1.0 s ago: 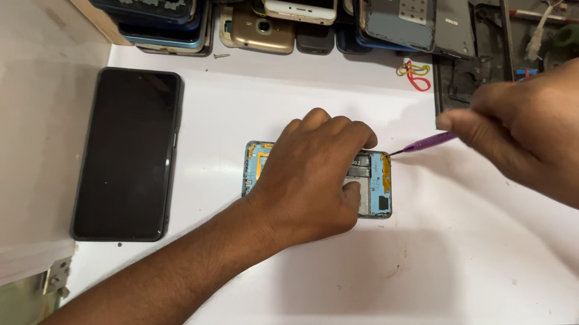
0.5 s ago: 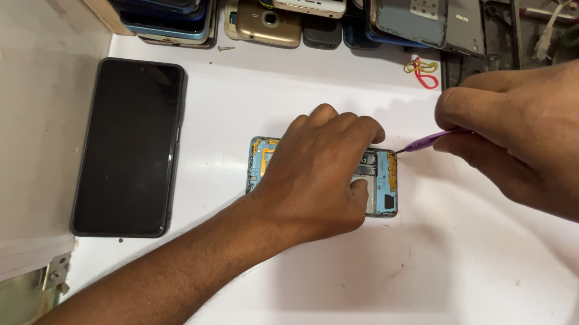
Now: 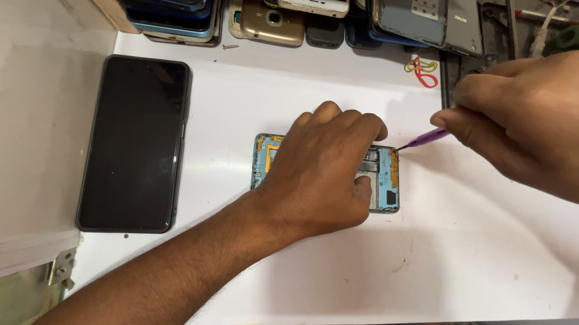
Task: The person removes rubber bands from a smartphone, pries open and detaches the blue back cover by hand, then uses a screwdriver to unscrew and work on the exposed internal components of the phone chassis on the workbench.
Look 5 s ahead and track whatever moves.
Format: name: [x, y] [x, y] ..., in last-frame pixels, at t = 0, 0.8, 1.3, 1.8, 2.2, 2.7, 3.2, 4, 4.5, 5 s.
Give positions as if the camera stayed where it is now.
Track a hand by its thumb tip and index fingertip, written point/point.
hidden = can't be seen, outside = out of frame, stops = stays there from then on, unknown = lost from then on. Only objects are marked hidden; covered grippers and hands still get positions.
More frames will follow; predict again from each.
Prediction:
purple precision screwdriver: [436, 135] [457, 120] [428, 138] [432, 137] [424, 140] [430, 138] [433, 137] [431, 138] [438, 136] [433, 137]
right hand: [451, 129]/[473, 131] [441, 141]/[456, 105] [454, 146]/[436, 131] [455, 136]/[473, 130] [455, 146]/[435, 131] [453, 138]/[473, 123] [459, 143]/[446, 127] [441, 147]/[451, 128] [444, 152]/[426, 120] [449, 143]/[449, 128]

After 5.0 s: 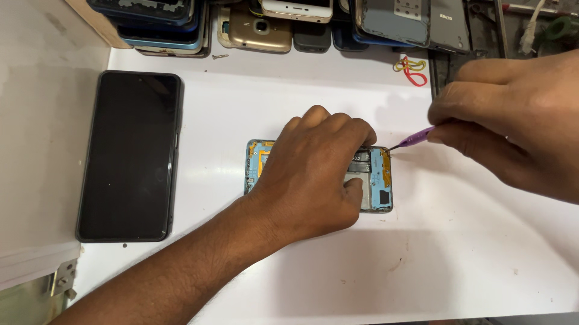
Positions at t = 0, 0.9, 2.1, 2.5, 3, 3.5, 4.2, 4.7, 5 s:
purple precision screwdriver: [424, 135] [422, 135] [449, 111] [427, 114] [389, 120] [422, 92] [412, 107] [395, 123] [393, 127]
left hand: [344, 184]/[362, 152] [344, 184]/[362, 152] [347, 181]/[363, 142] [350, 172]/[363, 135] [353, 173]/[360, 142] [353, 175]/[363, 139] [358, 169]/[368, 136] [378, 170]/[377, 158] [379, 165]/[371, 162]
right hand: [440, 141]/[440, 125] [437, 143]/[429, 126] [470, 122]/[475, 111] [448, 120]/[458, 114] [387, 159]/[386, 147] [419, 121]/[420, 131] [412, 144]/[410, 146] [394, 161]/[389, 161] [392, 164]/[389, 165]

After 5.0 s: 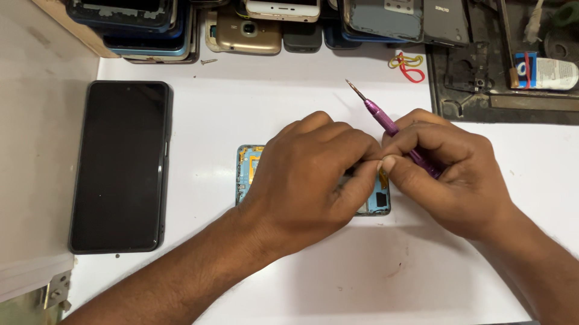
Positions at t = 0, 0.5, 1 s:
purple precision screwdriver: [390, 125] [430, 91] [425, 117]
tiny metal screw: [381, 160] [384, 154] [389, 148]
left hand: [373, 167]/[366, 164] [365, 137]/[357, 147] [378, 157]/[375, 167]
right hand: [390, 164]/[387, 165] [430, 113]/[434, 129] [385, 164]/[399, 138]

